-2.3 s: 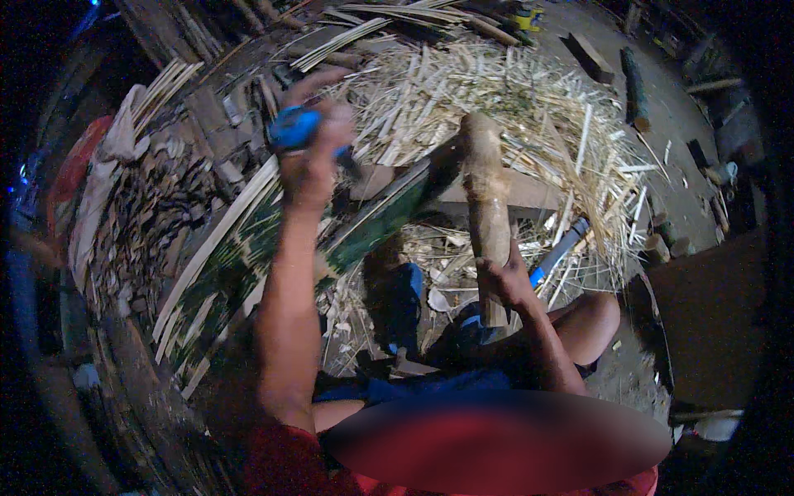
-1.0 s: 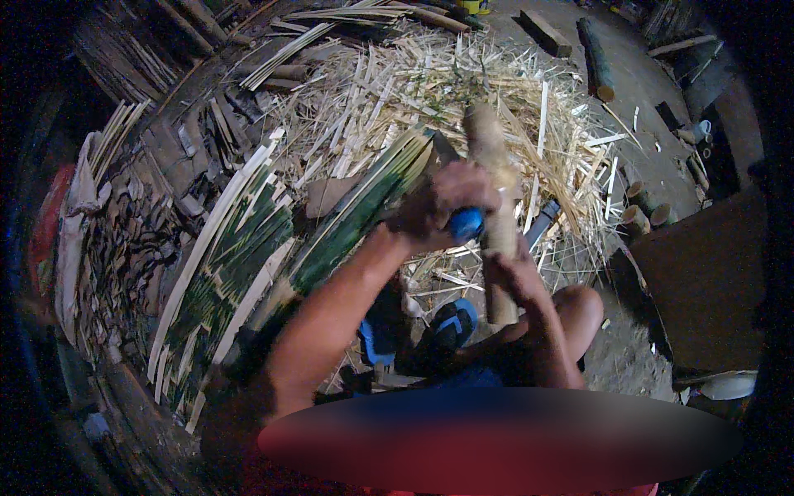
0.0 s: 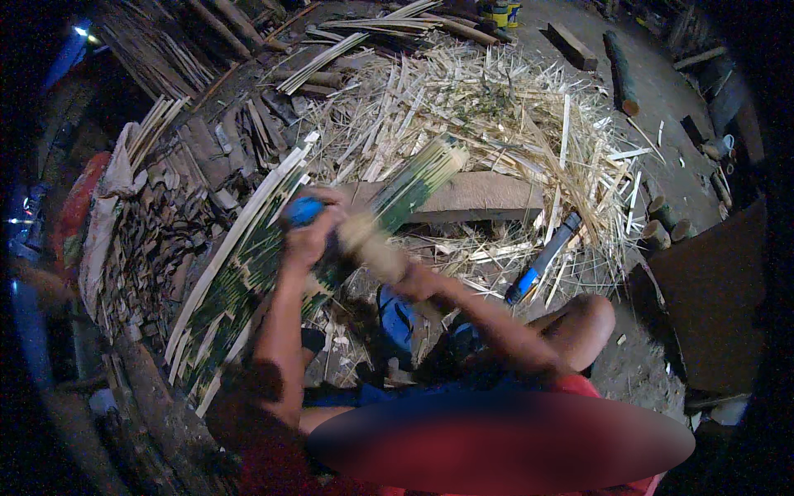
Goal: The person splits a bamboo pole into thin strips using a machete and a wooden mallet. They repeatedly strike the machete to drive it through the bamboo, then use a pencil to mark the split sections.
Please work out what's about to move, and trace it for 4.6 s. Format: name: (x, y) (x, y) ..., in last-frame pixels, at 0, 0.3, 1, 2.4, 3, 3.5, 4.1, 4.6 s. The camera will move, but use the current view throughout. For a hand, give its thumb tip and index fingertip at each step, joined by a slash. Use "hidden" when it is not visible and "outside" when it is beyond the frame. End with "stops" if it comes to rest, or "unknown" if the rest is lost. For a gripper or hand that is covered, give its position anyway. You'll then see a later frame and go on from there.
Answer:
blue-handled machete: (315, 221) (286, 229) (236, 280) (491, 188) (439, 122) (310, 199) (243, 261) (290, 181)
wooden club mallet: (385, 263) (396, 237) (361, 274) (528, 236) (480, 180) (373, 267) (323, 274) (472, 222)
left hand: (334, 212)/(335, 201) (261, 190)/(261, 193) (195, 241)/(203, 250) (522, 195)/(521, 185) (460, 120)/(459, 114) (321, 182)/(321, 178) (203, 237)/(208, 247) (315, 182)/(305, 159)
right hand: (404, 261)/(411, 227) (410, 272)/(418, 240) (375, 318)/(385, 279) (524, 261)/(535, 243) (490, 215)/(501, 178) (383, 292)/(389, 255) (328, 311)/(346, 276) (464, 273)/(491, 239)

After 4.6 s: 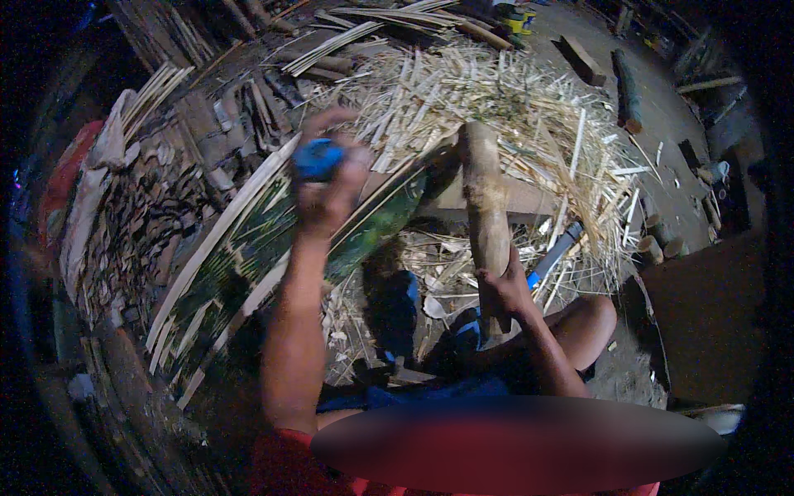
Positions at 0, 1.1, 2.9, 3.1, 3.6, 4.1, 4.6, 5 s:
blue-handled machete: (325, 161) (519, 185) (358, 210) (269, 221) (250, 245) (234, 276) (539, 184) (536, 190)
wooden club mallet: (489, 223) (506, 248) (384, 268) (448, 192) (348, 258) (382, 253) (503, 245) (501, 236)
green bamboo pole section: (342, 248) (342, 248) (342, 248) (342, 248) (342, 248) (336, 263) (374, 243) (374, 243)
left hand: (354, 165)/(345, 139) (549, 245)/(559, 215) (362, 196)/(365, 189) (227, 179)/(230, 189) (207, 218)/(208, 224) (177, 238)/(184, 236) (562, 241)/(575, 220) (566, 258)/(570, 230)
right hand: (478, 273)/(505, 241) (492, 270)/(519, 242) (396, 298)/(399, 255) (449, 242)/(457, 216) (361, 295)/(374, 262) (387, 297)/(400, 256) (490, 264)/(502, 249) (489, 270)/(505, 251)

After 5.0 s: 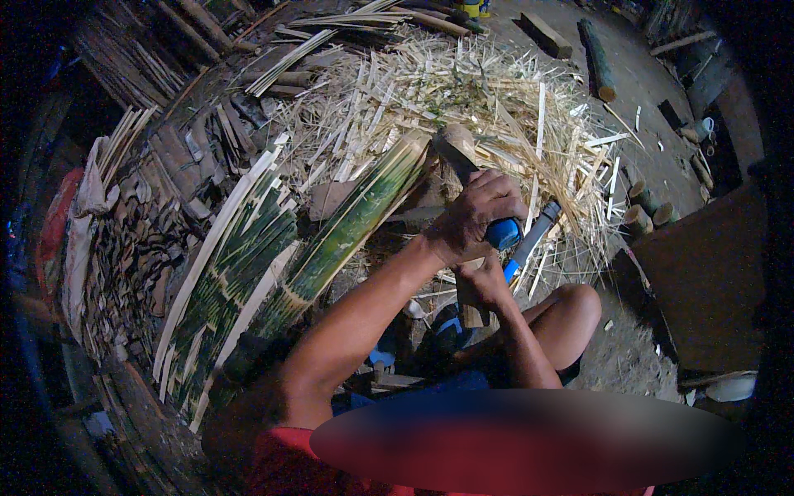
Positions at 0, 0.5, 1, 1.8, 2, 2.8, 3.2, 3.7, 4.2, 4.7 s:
blue-handled machete: (473, 181) (469, 182) (380, 156) (396, 210) (372, 252) (235, 251) (222, 267) (401, 189) (467, 191) (458, 188)
wooden club mallet: (466, 229) (466, 227) (599, 124) (451, 168) (474, 155) (483, 126) (317, 285) (473, 226) (476, 235) (473, 233)
green bamboo pole section: (320, 257) (320, 257) (320, 257) (320, 257) (320, 257) (320, 257) (280, 302) (313, 264) stops
left hand: (516, 250)/(519, 218) (511, 245)/(511, 215) (392, 163)/(391, 152) (422, 218)/(425, 204) (393, 243)/(398, 232) (190, 233)/(192, 229) (188, 244)/(193, 244) (421, 202)/(429, 184) (504, 259)/(517, 233) (499, 266)/(507, 232)
right hand: (457, 265)/(474, 243) (457, 266)/(478, 239) (585, 141)/(582, 146) (470, 192)/(485, 165) (478, 196)/(491, 169) (462, 156)/(460, 164) (331, 319)/(336, 287) (461, 275)/(476, 248) (470, 279)/(485, 252) (466, 278)/(487, 247)

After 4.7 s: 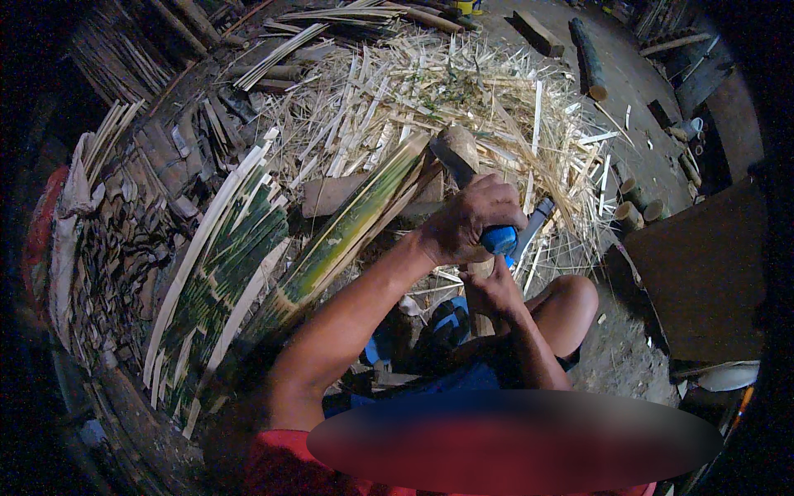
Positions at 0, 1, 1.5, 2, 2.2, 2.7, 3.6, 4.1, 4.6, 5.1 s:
blue-handled machete: (469, 184) (400, 104) (321, 192) (216, 262) (214, 268) (266, 206) (473, 174) (386, 154) (417, 132) (399, 235)
wooden club mallet: (473, 229) (511, 131) (476, 138) (440, 158) (340, 235) (399, 237) (470, 241) (587, 150) (497, 126) (397, 205)
green bamboo pole section: (320, 258) (340, 239) (326, 254) (314, 239) stops
left hand: (510, 262)/(518, 228) (405, 88)/(403, 82) (307, 193)/(312, 184) (165, 241)/(169, 243) (174, 252)/(175, 251) (278, 205)/(274, 193) (519, 231)/(525, 209) (417, 152)/(418, 144) (440, 134)/(442, 127) (418, 241)/(421, 220)
right hand: (466, 275)/(486, 243) (495, 162)/(502, 136) (443, 196)/(454, 171) (431, 195)/(431, 192) (336, 265)/(346, 250) (410, 297)/(425, 249) (466, 268)/(477, 239) (581, 179)/(580, 173) (505, 169)/(517, 136) (420, 249)/(421, 210)

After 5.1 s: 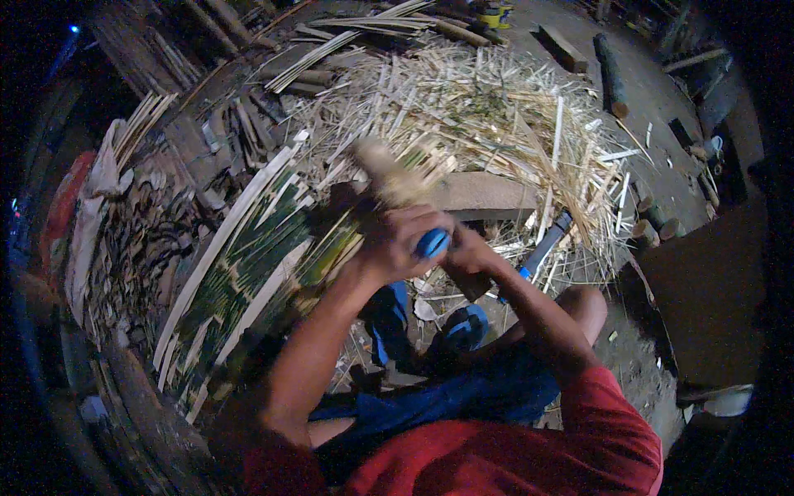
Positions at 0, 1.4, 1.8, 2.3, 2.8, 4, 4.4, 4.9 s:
blue-handled machete: (419, 236) (336, 232) (511, 220) (490, 252) (493, 238) (484, 255) stops
wooden club mallet: (419, 211) (462, 228) (581, 225) (501, 224) stops
green bamboo pole section: (330, 258) (330, 258) (330, 258) (330, 258) (330, 258) (377, 268) stops
yellow pencil: hidden hidden hidden (523, 289) (525, 289) (484, 177) (474, 178) (472, 178)
left hand: (437, 242)/(441, 223) (342, 223)/(331, 216) (495, 276)/(510, 276) (468, 286)/(470, 284) (466, 280)/(474, 277) (451, 243)/(433, 197) stops
right hand: (440, 255)/(443, 217) (425, 264)/(453, 233) (506, 235)/(542, 244) (516, 291)/(518, 295) (526, 292)/(527, 301) (476, 186)/(476, 178) (466, 189)/(467, 180) (464, 189)/(470, 179)

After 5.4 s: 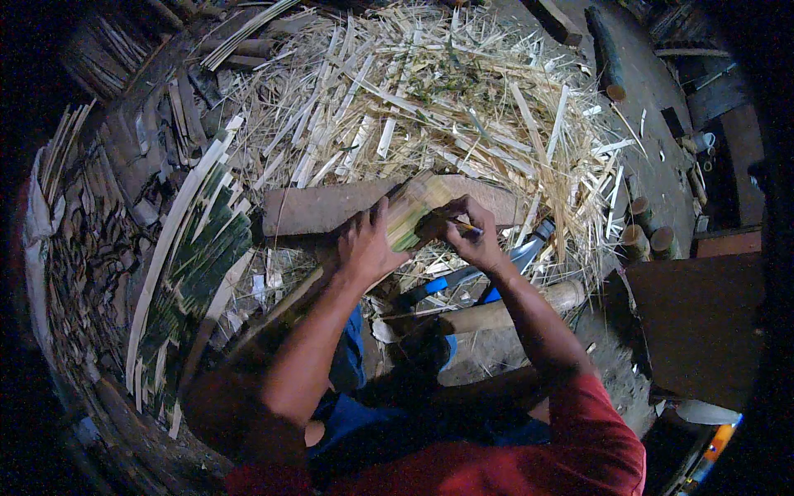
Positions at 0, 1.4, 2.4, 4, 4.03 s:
green bamboo pole section: (326, 275) (332, 276) (330, 278) (344, 279) (344, 278)

